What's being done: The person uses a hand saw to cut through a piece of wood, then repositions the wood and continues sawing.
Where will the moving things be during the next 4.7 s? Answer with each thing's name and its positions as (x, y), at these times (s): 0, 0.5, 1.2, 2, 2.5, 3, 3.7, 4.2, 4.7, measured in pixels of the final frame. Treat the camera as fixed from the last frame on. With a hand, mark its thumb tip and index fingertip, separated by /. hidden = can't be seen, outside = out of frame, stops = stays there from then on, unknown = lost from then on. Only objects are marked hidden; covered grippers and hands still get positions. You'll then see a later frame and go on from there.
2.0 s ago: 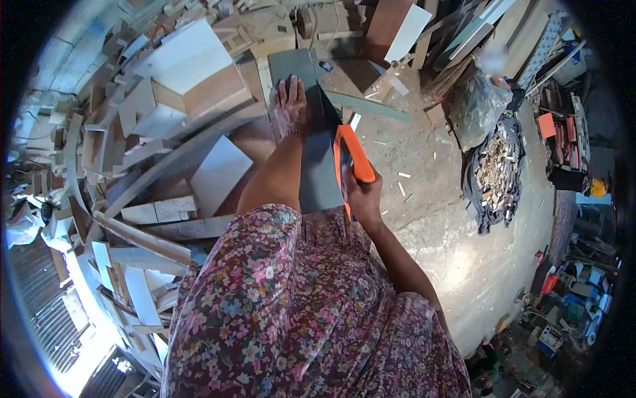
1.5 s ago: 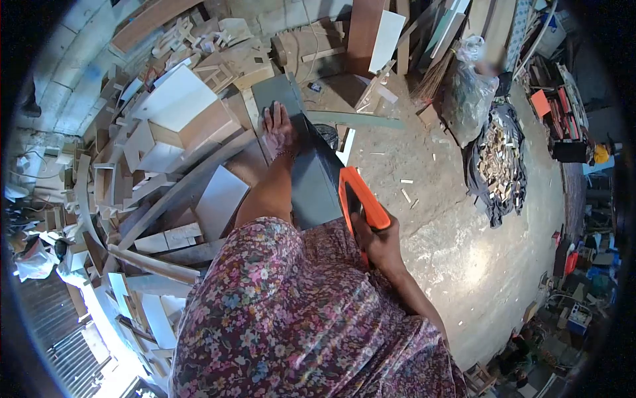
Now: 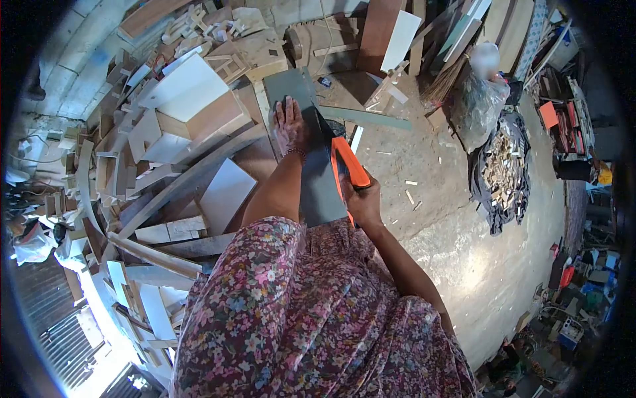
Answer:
hand saw with orange handle: (342, 151) (356, 187) (354, 186) (357, 191) (356, 193) (341, 155) (334, 155) (347, 176) (352, 186)
right hand: (342, 178)/(344, 171) (360, 226)/(361, 217) (357, 221)/(359, 215) (362, 231)/(364, 224) (357, 235)/(361, 224) (342, 185)/(344, 180) (337, 186)/(340, 181) (352, 209)/(355, 201) (356, 222)/(358, 215)

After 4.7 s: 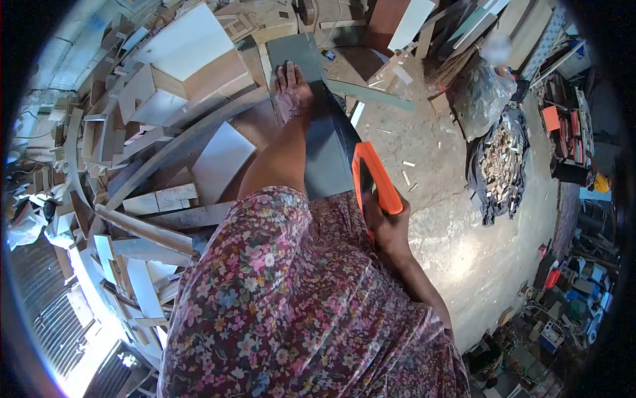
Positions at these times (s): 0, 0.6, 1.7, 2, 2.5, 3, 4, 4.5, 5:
hand saw with orange handle: (364, 157) (361, 141) (348, 130) (356, 143) (347, 120) (360, 152) (353, 119) (364, 150) (369, 153)
right hand: (366, 196)/(367, 189) (363, 178)/(364, 170) (349, 164)/(349, 157) (359, 179)/(361, 170) (349, 152)/(349, 145) (361, 190)/(365, 184) (355, 153)/(358, 150) (364, 188)/(367, 181) (368, 191)/(372, 186)

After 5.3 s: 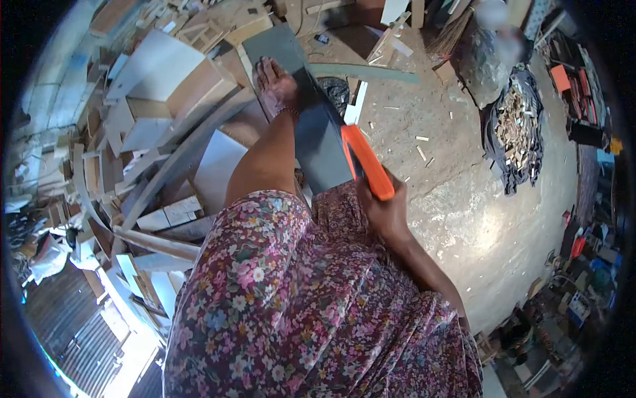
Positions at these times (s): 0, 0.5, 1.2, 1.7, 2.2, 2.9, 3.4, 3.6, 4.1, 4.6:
hand saw with orange handle: (352, 139) (358, 142) (350, 136) (342, 108) (360, 149) (335, 103) (365, 145) (345, 119) (337, 113) (336, 100)
right hand: (355, 178)/(360, 168) (366, 187)/(369, 173) (361, 181)/(363, 173) (348, 143)/(350, 135) (368, 193)/(370, 184) (339, 135)/(343, 129) (373, 186)/(373, 178) (353, 158)/(355, 154) (341, 149)/(344, 139) (336, 127)/(345, 124)

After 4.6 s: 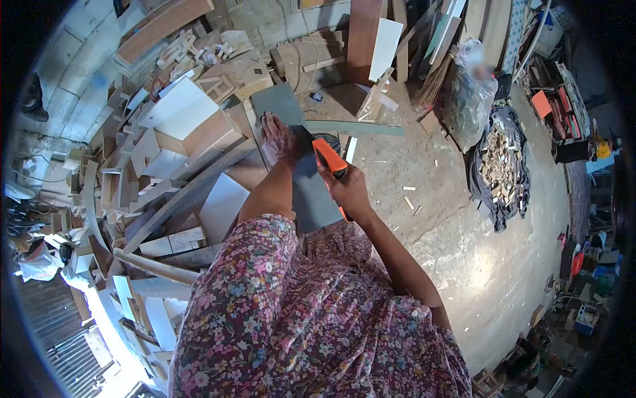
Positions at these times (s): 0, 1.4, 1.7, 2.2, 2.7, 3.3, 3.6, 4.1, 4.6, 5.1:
hand saw with orange handle: (321, 150) (315, 144) (325, 156) (318, 153) (325, 155) (326, 160) (323, 158) (324, 155) (326, 162) (333, 164)
left hand: (282, 125)/(272, 114) (289, 118)/(280, 103) (290, 117)/(281, 102) (288, 119)/(280, 104) (285, 131)/(284, 125) (297, 149)/(287, 132) (295, 148)/(286, 132) (293, 144)/(285, 131) (292, 143)/(284, 128) (291, 141)/(282, 127)
right hand: (321, 172)/(328, 170) (310, 144)/(320, 151) (322, 161)/(334, 170) (318, 182)/(323, 177) (321, 176)/(329, 170) (320, 178)/(325, 173) (315, 174)/(327, 173) (317, 171)/(329, 175) (322, 183)/(329, 172) (330, 183)/(335, 188)

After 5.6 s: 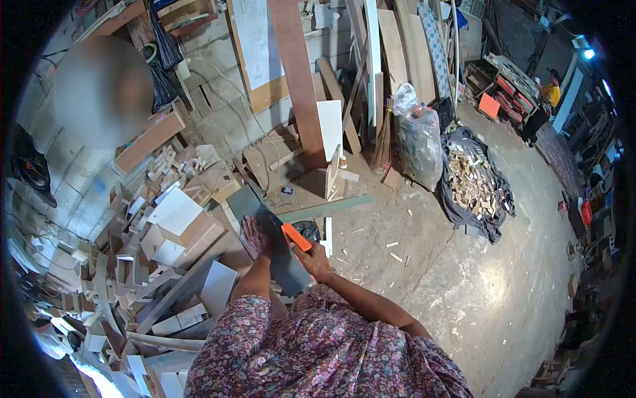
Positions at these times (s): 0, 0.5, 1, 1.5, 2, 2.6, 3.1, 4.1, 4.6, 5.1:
hand saw with orange handle: (290, 232) (287, 234) (282, 237) (283, 238) (285, 238) (290, 232) (289, 235) (289, 236) (279, 229) (276, 225)
right hand: (291, 246)/(298, 246) (284, 246)/(294, 249) (277, 252)/(292, 250) (280, 252)/(290, 245) (282, 255)/(293, 251) (289, 246)/(300, 242) (289, 249)/(298, 246) (293, 252)/(301, 250) (281, 241)/(288, 238) (272, 234)/(281, 230)

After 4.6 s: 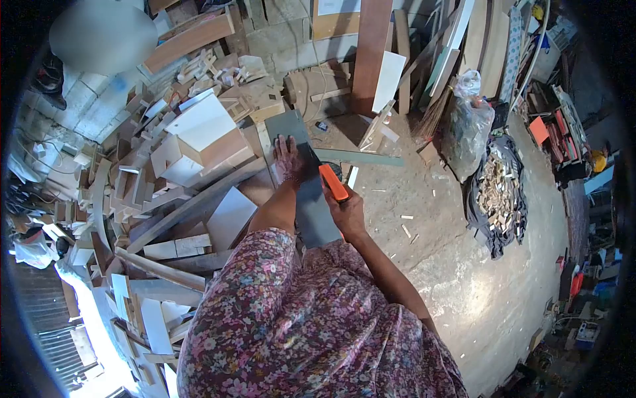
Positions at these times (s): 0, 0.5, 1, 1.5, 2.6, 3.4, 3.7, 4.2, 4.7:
hand saw with orange handle: (327, 175) (324, 170) (343, 194) (333, 174) (316, 177) (328, 189) (328, 192) (319, 188) (315, 179)
wide gray-green wooden board: (306, 180) (304, 180) (301, 181) (305, 181) (297, 185) (306, 192) (307, 194) (301, 191) (298, 187)
left hand: (296, 151)/(291, 136) (298, 154)/(291, 138) (294, 151)/(291, 138) (295, 152)/(290, 137) (285, 158)/(280, 143) (297, 166)/(293, 150) (297, 169)/(292, 153) (293, 161)/(287, 152) (289, 154)/(284, 148)
right hand: (326, 191)/(333, 189) (318, 180)/(328, 177) (343, 211)/(349, 210) (332, 189)/(335, 188) (312, 190)/(319, 186) (319, 202)/(328, 199) (319, 205)/(327, 202) (313, 200)/(322, 195) (307, 190)/(319, 188)

